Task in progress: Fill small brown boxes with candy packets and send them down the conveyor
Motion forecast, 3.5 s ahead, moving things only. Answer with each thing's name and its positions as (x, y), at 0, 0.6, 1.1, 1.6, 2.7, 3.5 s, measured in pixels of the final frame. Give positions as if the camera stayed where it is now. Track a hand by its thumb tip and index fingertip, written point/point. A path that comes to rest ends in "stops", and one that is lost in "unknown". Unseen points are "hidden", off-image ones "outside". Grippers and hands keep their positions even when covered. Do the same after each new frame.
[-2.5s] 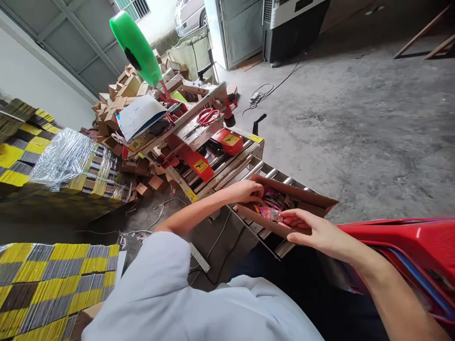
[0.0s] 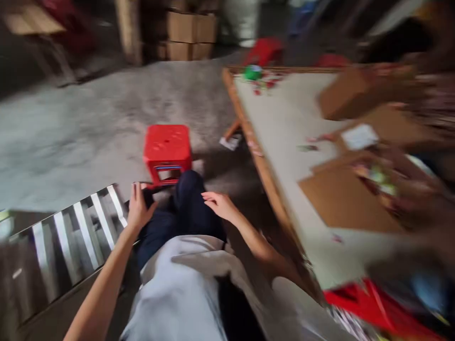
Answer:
small brown box of candy: (355, 194) (371, 192) (246, 182) (59, 247) (59, 245) (75, 245)
left hand: (158, 201)/(141, 183) (188, 195)/(182, 183) (192, 170)/(203, 177) (27, 279)/(29, 275) (71, 253)/(56, 253) (63, 258)/(69, 249)
right hand: (207, 197)/(201, 196) (373, 205)/(377, 209) (249, 206)/(252, 213) (91, 245)/(90, 250) (78, 239)/(61, 236) (88, 230)/(75, 212)

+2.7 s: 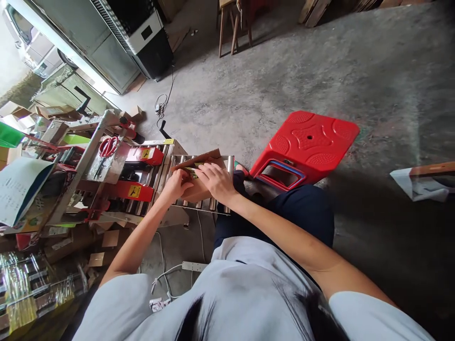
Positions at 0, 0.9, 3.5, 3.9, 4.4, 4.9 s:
small brown box of candy: (198, 177) (205, 183) hidden hidden hidden hidden
small brown box of candy: hidden hidden (218, 176) (196, 181) (199, 183) (200, 190)
left hand: (193, 184)/(188, 178) (191, 185)/(194, 181) (193, 177)/(195, 177) (175, 183)/(173, 183) (199, 187)/(199, 185) (202, 202)/(199, 188)
right hand: (204, 180)/(196, 170) (210, 177)/(209, 159) (235, 189)/(235, 192) (225, 176)/(226, 170) (211, 189)/(217, 185) unknown

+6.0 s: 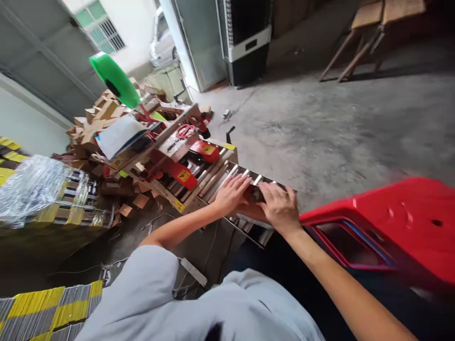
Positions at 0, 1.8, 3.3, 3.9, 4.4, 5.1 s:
left hand: (248, 202)/(248, 185) (317, 235)/(320, 201) unknown

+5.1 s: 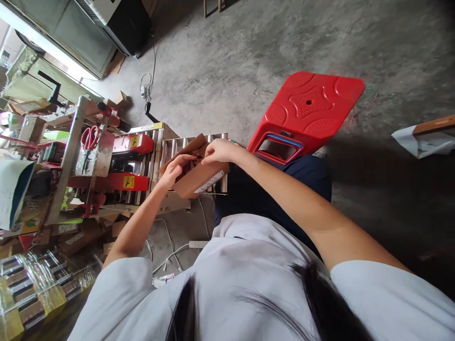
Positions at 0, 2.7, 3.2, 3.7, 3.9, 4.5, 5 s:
small brown box of candy: hidden (333, 170) (186, 164) (189, 162) (191, 159) (190, 162) (189, 159)
left hand: (184, 170)/(195, 161) (260, 161)/(267, 163) (159, 176)/(160, 175) (185, 171)/(183, 170) (184, 173)/(181, 169) (183, 170)/(185, 156) (185, 169)/(187, 165)
right hand: (204, 166)/(206, 161) (356, 205)/(321, 205) (203, 166)/(193, 164) (204, 177)/(199, 169) (198, 164)/(202, 162) (183, 168)/(189, 164) (185, 164)/(181, 138)

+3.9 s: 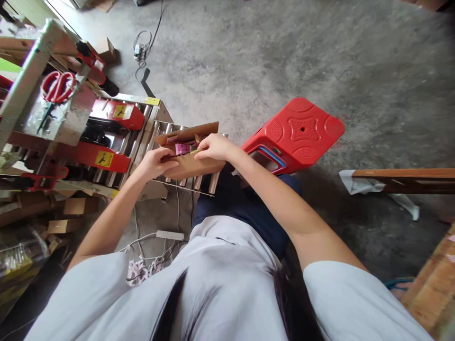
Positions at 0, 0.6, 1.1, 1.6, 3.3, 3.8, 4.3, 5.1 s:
small brown box of candy: (189, 152) (186, 156) (187, 152) (192, 162) hidden hidden hidden hidden
small brown box of candy: hidden hidden hidden hidden hidden (277, 184) (170, 161) (178, 158)
left hand: (179, 166)/(175, 161) (177, 162)/(183, 147) (179, 161)/(181, 157) (226, 166)/(214, 139) (314, 209)/(301, 181) unknown
right hand: (196, 160)/(199, 159) (179, 161)/(185, 157) (182, 156)/(186, 127) (216, 150)/(208, 149) outside (275, 204)/(266, 211) (194, 162)/(185, 143) (193, 160)/(194, 143)

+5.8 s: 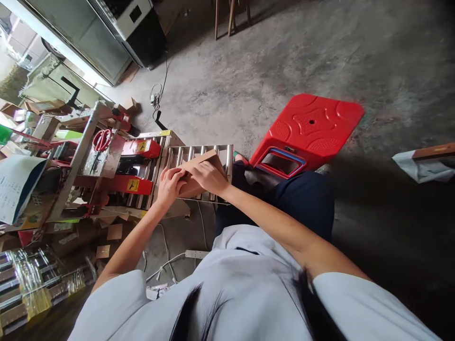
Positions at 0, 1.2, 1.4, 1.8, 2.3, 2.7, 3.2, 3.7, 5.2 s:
left hand: (183, 181)/(184, 173) (205, 186)/(197, 170) (208, 187)/(197, 173) (204, 187)/(196, 170) (203, 187)/(194, 172) (229, 191)/(221, 161) unknown
right hand: (191, 177)/(186, 171) (214, 178)/(209, 162) (214, 178)/(209, 162) (213, 177)/(208, 162) (213, 179)/(210, 165) (222, 176)/(215, 167) (256, 188)/(249, 180) unknown

